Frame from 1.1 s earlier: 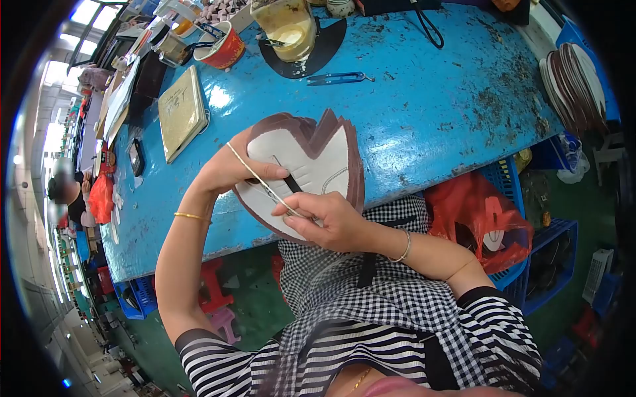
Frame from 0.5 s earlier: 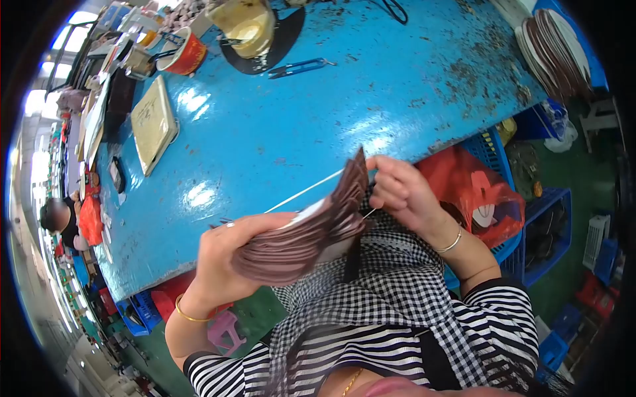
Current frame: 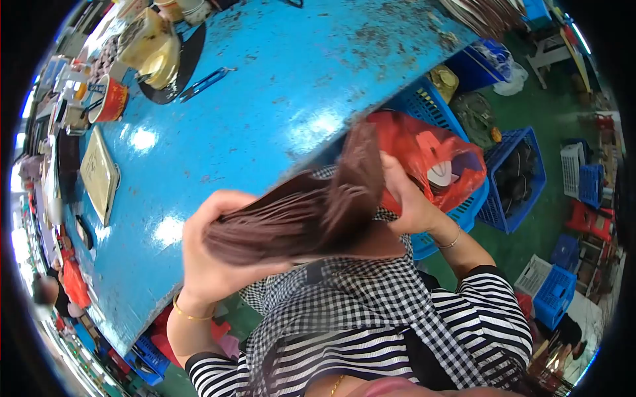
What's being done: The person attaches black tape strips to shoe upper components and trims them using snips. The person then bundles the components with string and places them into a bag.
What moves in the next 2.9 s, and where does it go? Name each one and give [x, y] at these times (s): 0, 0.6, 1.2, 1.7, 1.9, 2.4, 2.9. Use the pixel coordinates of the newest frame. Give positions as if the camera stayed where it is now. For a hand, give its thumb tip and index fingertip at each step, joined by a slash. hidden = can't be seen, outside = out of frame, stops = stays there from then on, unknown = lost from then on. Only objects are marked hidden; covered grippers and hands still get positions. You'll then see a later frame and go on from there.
stack of white and brown shoe uppers: [308, 218] [506, 147] [418, 173] [409, 186] [436, 155] stops
red plastic bag: [429, 164] [411, 171] [424, 190] [425, 168] [426, 169] [418, 152] [418, 152]
stack of white and brown shoe uppers: [487, 12] [487, 12] [487, 12] [487, 12] [487, 12] outside outside
left hand: [287, 268]/[256, 204] [406, 225]/[410, 199] [394, 167]/[405, 147] [393, 197]/[405, 173] [360, 182]/[374, 158] [282, 169]/[291, 164] [285, 168]/[294, 163]
right hand: [370, 236]/[359, 159] [523, 164]/[518, 151] [416, 160]/[410, 142] [399, 143]/[403, 136] [411, 187]/[404, 178] outside outside

